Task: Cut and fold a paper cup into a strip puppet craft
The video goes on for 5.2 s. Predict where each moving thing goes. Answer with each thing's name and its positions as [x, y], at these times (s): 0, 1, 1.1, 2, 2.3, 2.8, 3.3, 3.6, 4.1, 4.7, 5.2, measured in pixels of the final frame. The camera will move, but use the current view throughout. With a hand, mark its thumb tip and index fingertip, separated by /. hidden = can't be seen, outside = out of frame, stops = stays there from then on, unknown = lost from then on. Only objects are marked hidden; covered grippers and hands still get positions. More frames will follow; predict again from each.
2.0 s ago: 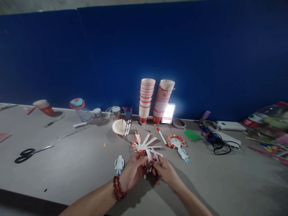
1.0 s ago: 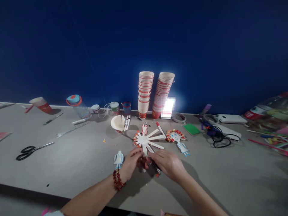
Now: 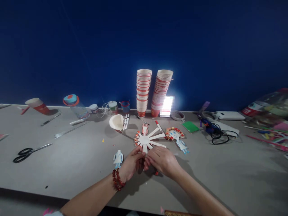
right hand: [149, 156]/[150, 161] [148, 156]/[147, 158] [148, 156]/[147, 158] [148, 155]/[147, 157] [147, 156]/[147, 157] [147, 156]/[149, 158] [147, 156]/[146, 154] [146, 155]/[147, 154] stops

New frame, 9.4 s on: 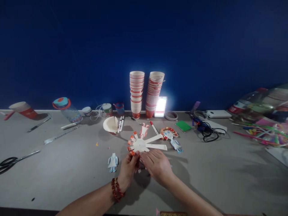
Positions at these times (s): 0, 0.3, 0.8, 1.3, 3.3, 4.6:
paper cup cut into radial strips: [140, 145] [139, 144] [138, 142] [135, 142] [133, 137] [136, 138]
left hand: [140, 151]/[137, 159] [141, 152]/[140, 157] [137, 149]/[138, 150] [137, 148]/[137, 150] [142, 153]/[139, 157] [143, 155]/[139, 159]
right hand: [142, 157]/[141, 159] [142, 157]/[143, 160] [143, 159]/[142, 159] [157, 150]/[154, 147] [148, 157]/[143, 156] [146, 159]/[144, 163]

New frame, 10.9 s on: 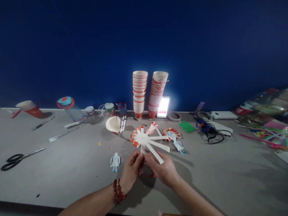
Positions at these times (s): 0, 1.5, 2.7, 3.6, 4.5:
paper cup cut into radial strips: [143, 139] [144, 142] [142, 145] [143, 144] [147, 146]
left hand: [143, 153]/[143, 161] [145, 154]/[145, 161] [143, 154]/[144, 161] [144, 153]/[144, 157] [148, 159]/[148, 163]

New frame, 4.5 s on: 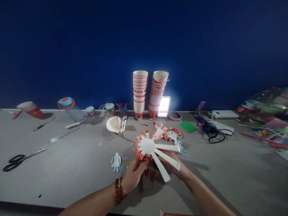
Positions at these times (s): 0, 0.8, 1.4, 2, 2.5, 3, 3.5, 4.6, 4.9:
paper cup cut into radial strips: [148, 146] [146, 147] [144, 148] [143, 145] [142, 143] [139, 140] [140, 141] [137, 147] [137, 148]
thin wooden stick: hidden [258, 141] [217, 140] [168, 139] [159, 144] [160, 149] [157, 149] [160, 153] [161, 173]
left hand: [149, 159]/[149, 163] [148, 157]/[147, 165] [145, 152]/[144, 156] [145, 153]/[146, 160] [143, 153]/[143, 148] [137, 150]/[142, 149] [128, 142]/[141, 145] [152, 163]/[151, 169] [157, 175]/[155, 180]

